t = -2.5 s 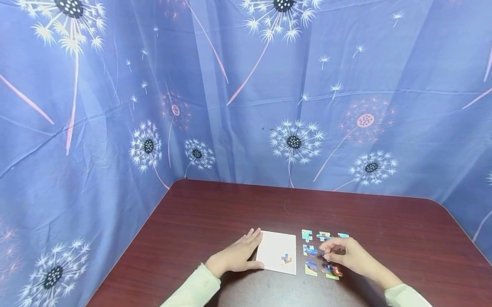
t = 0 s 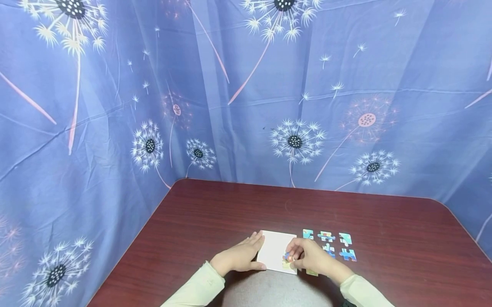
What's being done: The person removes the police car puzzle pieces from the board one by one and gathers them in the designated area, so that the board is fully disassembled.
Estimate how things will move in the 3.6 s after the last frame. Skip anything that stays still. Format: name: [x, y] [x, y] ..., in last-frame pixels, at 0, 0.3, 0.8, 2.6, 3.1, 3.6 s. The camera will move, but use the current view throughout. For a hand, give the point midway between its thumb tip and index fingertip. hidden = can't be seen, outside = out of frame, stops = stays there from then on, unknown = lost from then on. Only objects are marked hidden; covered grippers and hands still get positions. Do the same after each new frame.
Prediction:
blue and yellow corner puzzle piece: [288, 261] [288, 261] [290, 258] [353, 270] [354, 272] hidden
right hand: [291, 260] [292, 259] [292, 254] [357, 264] [358, 267] unknown

